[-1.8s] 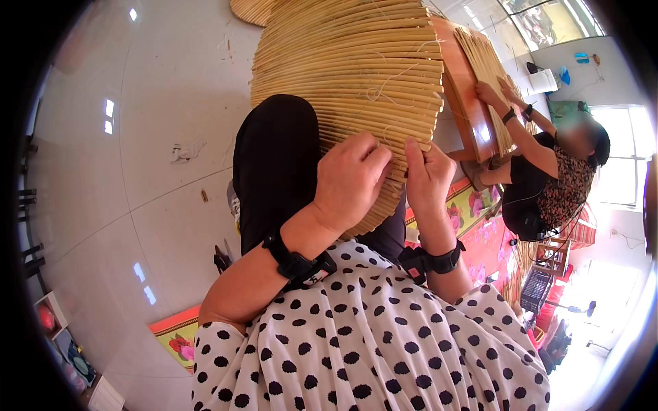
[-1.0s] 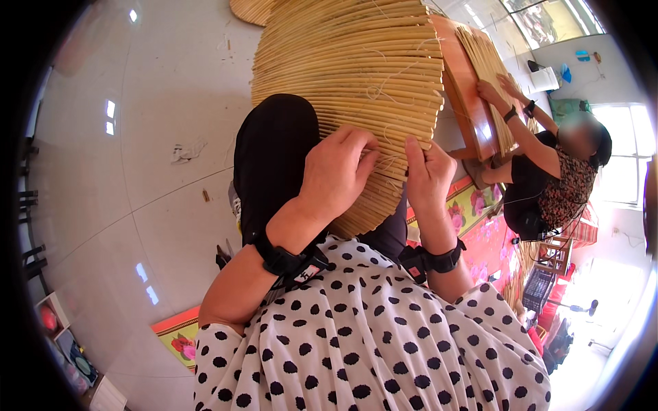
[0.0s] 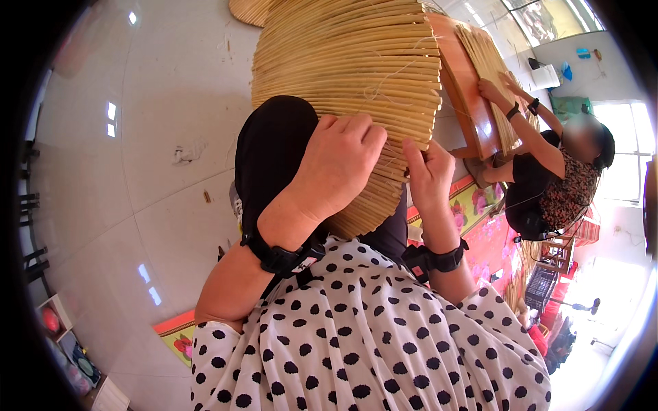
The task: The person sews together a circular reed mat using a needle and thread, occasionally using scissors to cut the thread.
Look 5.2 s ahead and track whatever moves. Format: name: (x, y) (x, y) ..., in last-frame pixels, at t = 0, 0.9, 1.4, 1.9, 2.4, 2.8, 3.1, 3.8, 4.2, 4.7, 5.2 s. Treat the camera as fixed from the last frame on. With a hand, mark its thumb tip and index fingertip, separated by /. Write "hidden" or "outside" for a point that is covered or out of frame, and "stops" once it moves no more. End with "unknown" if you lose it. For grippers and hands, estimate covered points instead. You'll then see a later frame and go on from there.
dark brown metal shears: (221, 254) (221, 254) (221, 254) (221, 254) (221, 254) (221, 254) (221, 254) (221, 254) (183, 273) (190, 275) (116, 216)
white thread stitched through reeds: (391, 150) (390, 158) (395, 160) (397, 160) (394, 171) (343, 181) (302, 175) (295, 143) (294, 139) (293, 142) (300, 149)
left hand: (369, 145)/(373, 140) (363, 155)/(360, 159) (372, 172)/(366, 152) (381, 171)/(377, 165) (381, 191)/(374, 189) (299, 202)/(292, 199) (218, 194)/(210, 195) (210, 269)/(206, 270) (244, 275)/(228, 273) (233, 271)/(229, 276) (160, 228)/(170, 197)
right hand: (405, 138)/(405, 146) (409, 165)/(410, 151) (416, 162)/(419, 154) (419, 165)/(422, 161) (420, 164)/(424, 160) (420, 164)/(425, 161) (421, 162)/(426, 160) (411, 167)/(410, 163) (414, 169)/(413, 164) (415, 162)/(415, 157) (419, 158)/(422, 155)

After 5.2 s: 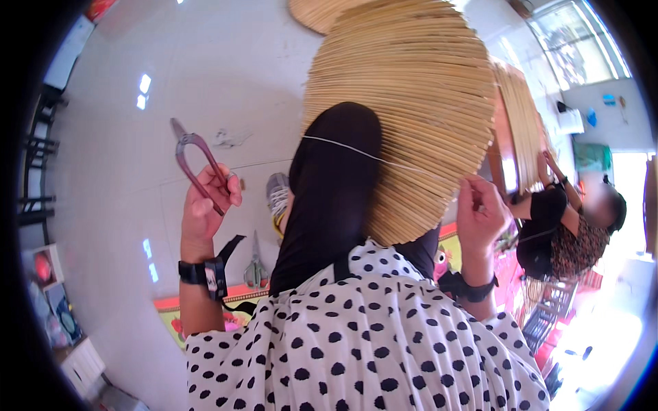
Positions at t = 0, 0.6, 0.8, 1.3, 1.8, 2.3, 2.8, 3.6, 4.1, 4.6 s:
dark brown metal shears: (198, 164) (209, 235) (221, 264) (236, 263) stops
green-handled scissors: (256, 266) (256, 266) (256, 266) (258, 259) (251, 258) (205, 179) (384, 250) (414, 236) (408, 238) (411, 233)
white thread stitched through reeds: (365, 154) (359, 144) (359, 144) (373, 160) stops
sewing needle: hidden hidden hidden (470, 189) (467, 193) (460, 198) (464, 199) (466, 201) (464, 200) (476, 210)
left hand: (212, 198)/(226, 171) (229, 241)/(224, 243) (234, 279)/(225, 276) (264, 273)/(253, 271) (252, 272)/(244, 267) (195, 199)/(203, 175) (363, 288)/(378, 265) (387, 277)/(399, 261) (379, 273)/(394, 257) (384, 270)/(399, 251)
right hand: (465, 181)/(469, 179) (473, 177)/(475, 174) (476, 178)/(477, 175) (474, 189)/(477, 191) (469, 193)/(473, 194) (465, 202)/(469, 199) (468, 200)/(474, 205) stops

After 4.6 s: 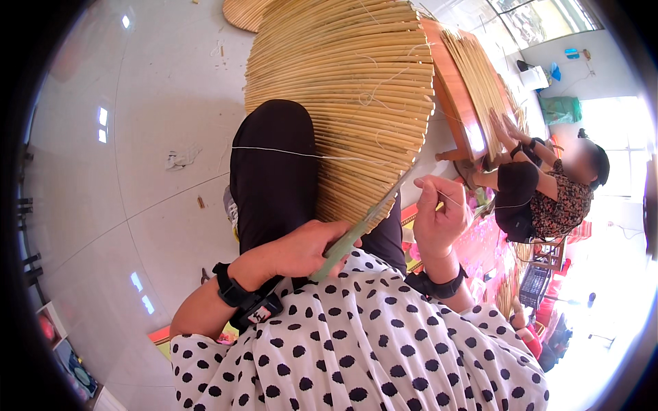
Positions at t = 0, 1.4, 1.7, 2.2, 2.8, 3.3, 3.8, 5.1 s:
green-handled scissors: (362, 226) (210, 271) (219, 277) stops
sewing needle: (432, 188) hidden hidden (384, 234) hidden hidden hidden hidden
left hand: (341, 269)/(355, 246) (219, 282)/(209, 283) (184, 198)/(178, 187) (378, 257)/(386, 251) (379, 165)/(353, 180) (305, 140)/(303, 152) (274, 119)/(277, 132) (409, 152)/(399, 148)
right hand: (422, 178)/(427, 185) (403, 198)/(401, 199) (389, 217)/(384, 221) (375, 241)/(371, 244) (415, 208)/(407, 209) (405, 220)/(406, 224) (393, 216)/(393, 220) (524, 223)/(520, 222)

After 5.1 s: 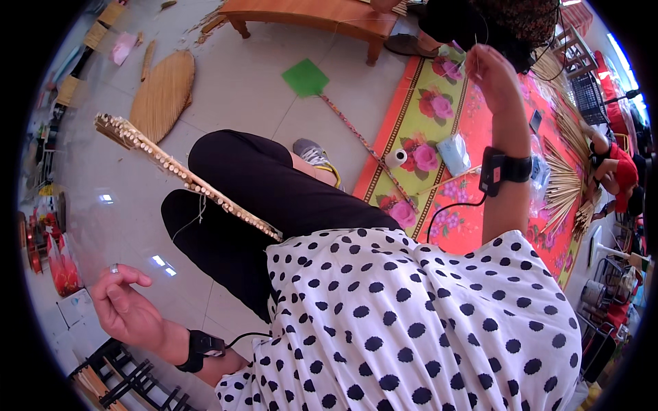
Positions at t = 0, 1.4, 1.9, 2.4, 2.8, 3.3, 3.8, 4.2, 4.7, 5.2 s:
sewing needle: hidden hidden hidden hidden hidden (196, 227) (189, 228) (190, 226) (204, 213) (203, 211)
long white thread strand: (468, 77) (199, 280) (188, 257) (207, 233) (217, 225) (196, 226) (229, 212) (231, 212) (215, 229) (203, 221)
left hand: (109, 287)/(117, 274) (129, 290)/(140, 287) (117, 272)/(124, 267) (133, 252)/(139, 241) (162, 257)/(149, 208) (200, 239)/(169, 188) (199, 228)/(194, 198) (201, 225)/(201, 217) (176, 226)/(182, 222) (189, 217)/(192, 213)
right hand: (476, 47)/(470, 51) (248, 264)/(258, 268) (250, 237)/(259, 243) (282, 191)/(287, 198) (243, 191)/(246, 195) (194, 214)/(186, 221) (202, 225)/(189, 218) (205, 227)/(186, 221) (213, 216)/(206, 211) (209, 219)/(208, 218)

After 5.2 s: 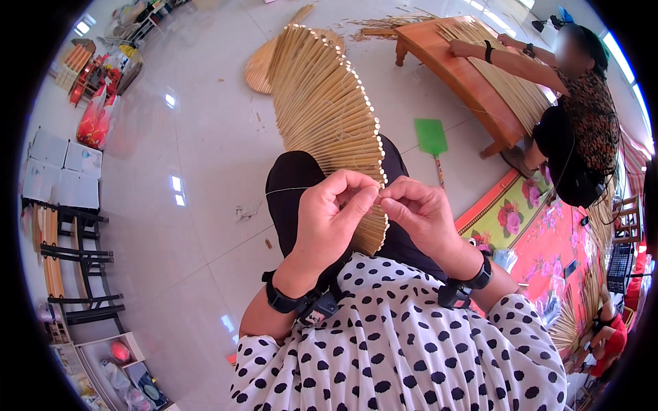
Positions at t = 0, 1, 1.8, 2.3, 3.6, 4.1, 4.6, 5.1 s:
sewing needle: (379, 193) (374, 193) (375, 195) (379, 192) (381, 195) (381, 195) (380, 196) (393, 197)
long white thread strand: (377, 200) (373, 196) (409, 211) (407, 212) (407, 211) (407, 212) (405, 213) (409, 232)
left hand: (372, 189)/(373, 188) (370, 197)/(366, 202) (363, 185)/(360, 181) (375, 193)/(367, 189) (377, 196)/(369, 192) (377, 199)/(368, 194) unknown
right hand: (383, 203)/(378, 201) (378, 192)/(388, 191) (379, 198)/(383, 192) (378, 198)/(383, 194) (379, 199)/(386, 196) (380, 200)/(387, 198) (379, 200)/(386, 198) (397, 199)/(403, 195)

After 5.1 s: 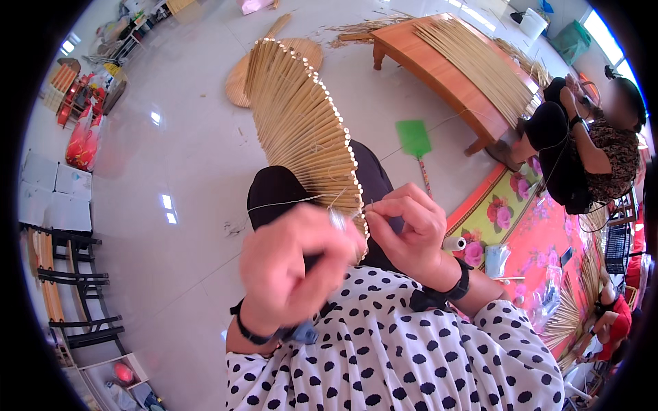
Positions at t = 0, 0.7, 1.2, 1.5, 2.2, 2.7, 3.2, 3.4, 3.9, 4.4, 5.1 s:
long white thread strand: (380, 247) (382, 303) (380, 306) (368, 257) stops
left hand: (350, 260)/(351, 255) outside outside (341, 205)/(339, 203) (355, 213)/(352, 213) (347, 211)/(344, 212) (348, 216)/(344, 218) (348, 216)/(344, 220) (346, 218)/(343, 224) (348, 219)/(345, 223) (344, 223)/(345, 225)
right hand: (369, 212)/(375, 207) (376, 214)/(378, 211) (367, 216)/(371, 211) (361, 222)/(366, 218) (364, 213)/(367, 206) (364, 211)/(367, 206) (356, 218)/(364, 217) (356, 218)/(364, 217) (354, 221)/(362, 218) stops

